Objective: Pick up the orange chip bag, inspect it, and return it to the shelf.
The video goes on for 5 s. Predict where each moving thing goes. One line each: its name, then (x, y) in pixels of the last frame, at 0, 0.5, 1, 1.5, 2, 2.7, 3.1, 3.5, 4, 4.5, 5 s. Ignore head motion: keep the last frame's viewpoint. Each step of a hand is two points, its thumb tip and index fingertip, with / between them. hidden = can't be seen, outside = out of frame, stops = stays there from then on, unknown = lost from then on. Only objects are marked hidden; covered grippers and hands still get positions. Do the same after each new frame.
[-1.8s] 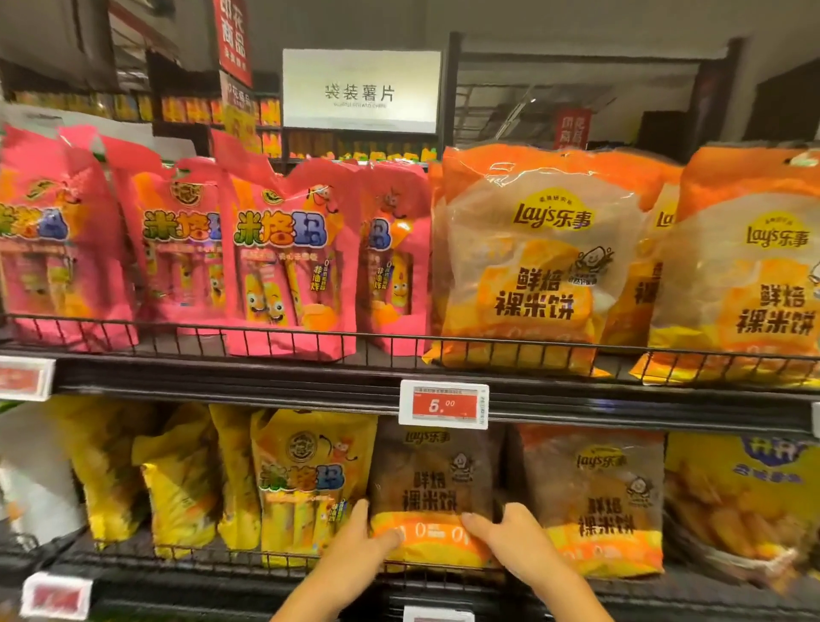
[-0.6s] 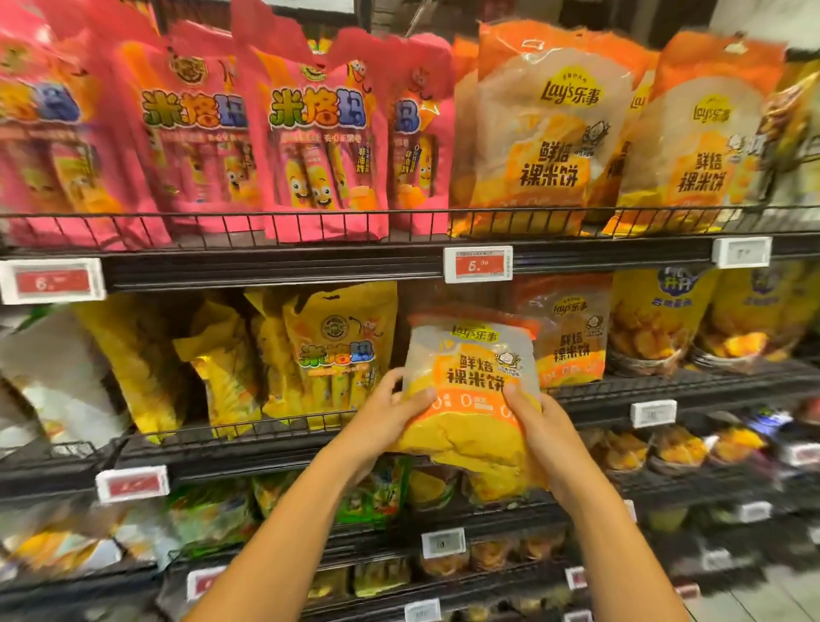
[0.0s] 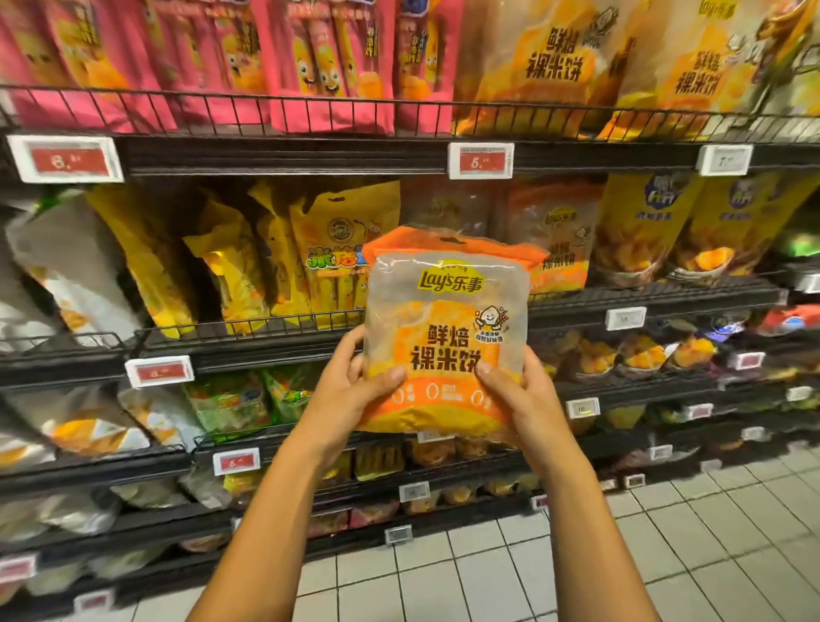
orange Lay's rice cracker bag: (447, 333) (446, 353) (478, 337) (480, 320) (496, 317) (487, 332) (483, 332) (469, 335) (485, 338) stops
left hand: (405, 373)/(383, 329) (422, 384)/(396, 349) (500, 346)/(468, 330) (471, 327)/(454, 313) (471, 335)/(448, 306) (446, 348)/(446, 325) (440, 349)/(432, 327) (447, 367)/(411, 325) (448, 376)/(427, 327) (448, 373)/(427, 330) (454, 343)/(430, 313)
right hand: (478, 364)/(484, 339) (489, 371)/(485, 355) (499, 356)/(473, 352) (516, 334)/(501, 327) (548, 338)/(526, 317) (546, 347)/(525, 322) (542, 347)/(524, 321) (536, 339)/(508, 327) (509, 369)/(521, 330) (512, 368)/(518, 319) (526, 350)/(515, 328)

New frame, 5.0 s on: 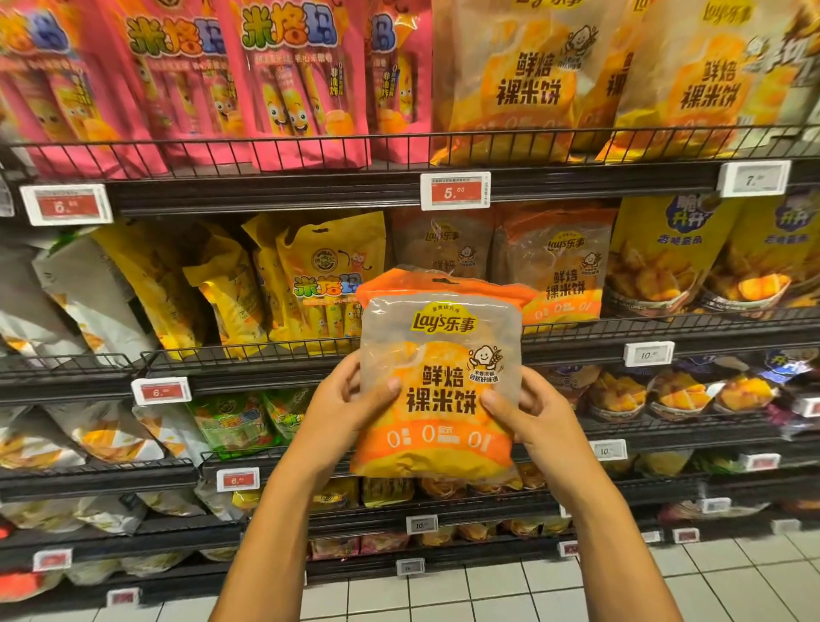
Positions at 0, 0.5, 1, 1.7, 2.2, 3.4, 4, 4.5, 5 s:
orange Lay's rice cracker bag: (439, 375) (448, 394) (450, 389) (447, 355) (418, 378) (445, 371) (443, 393) (440, 395) (435, 381)
left hand: (404, 383)/(391, 348) (384, 364)/(389, 360) (387, 356)/(397, 359) (425, 351)/(409, 323) (409, 354)/(423, 339) (402, 374)/(399, 347) (386, 374)/(401, 380) (383, 375)/(395, 379) (399, 381)/(393, 346)
right hand: (486, 394)/(483, 367) (511, 365)/(480, 368) (513, 362)/(485, 363) (468, 371)/(484, 330) (486, 353)/(472, 335) (495, 376)/(490, 354) (504, 370)/(476, 374) (500, 373)/(476, 375) (493, 388)/(475, 372)

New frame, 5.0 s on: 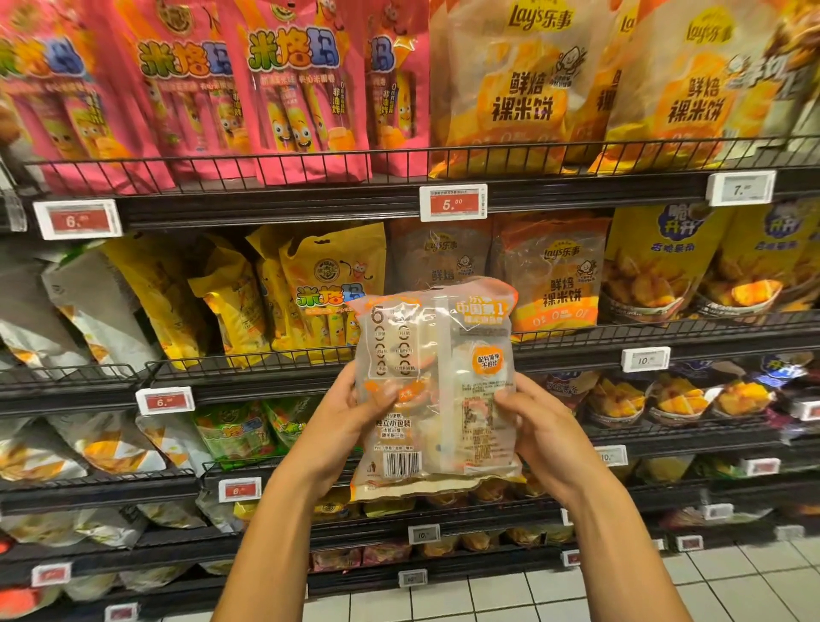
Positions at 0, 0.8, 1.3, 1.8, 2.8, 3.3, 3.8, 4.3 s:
orange Lay's rice cracker bag: (436, 387) (437, 371) (430, 369) (411, 353) (438, 343) (460, 279) (449, 287) (447, 287)
left hand: (400, 387)/(394, 353) (393, 405)/(387, 372) (387, 400)/(378, 364) (362, 365)/(332, 310) (408, 328)/(424, 323) (424, 273)/(414, 282) (412, 298)/(403, 298) (418, 294)/(390, 290)
right hand: (492, 394)/(474, 378) (485, 393)/(490, 354) (476, 395)/(482, 350) (447, 388)/(447, 356) (482, 350)/(492, 334) (490, 284)/(498, 278) (474, 300)/(490, 291) (478, 303)/(492, 296)

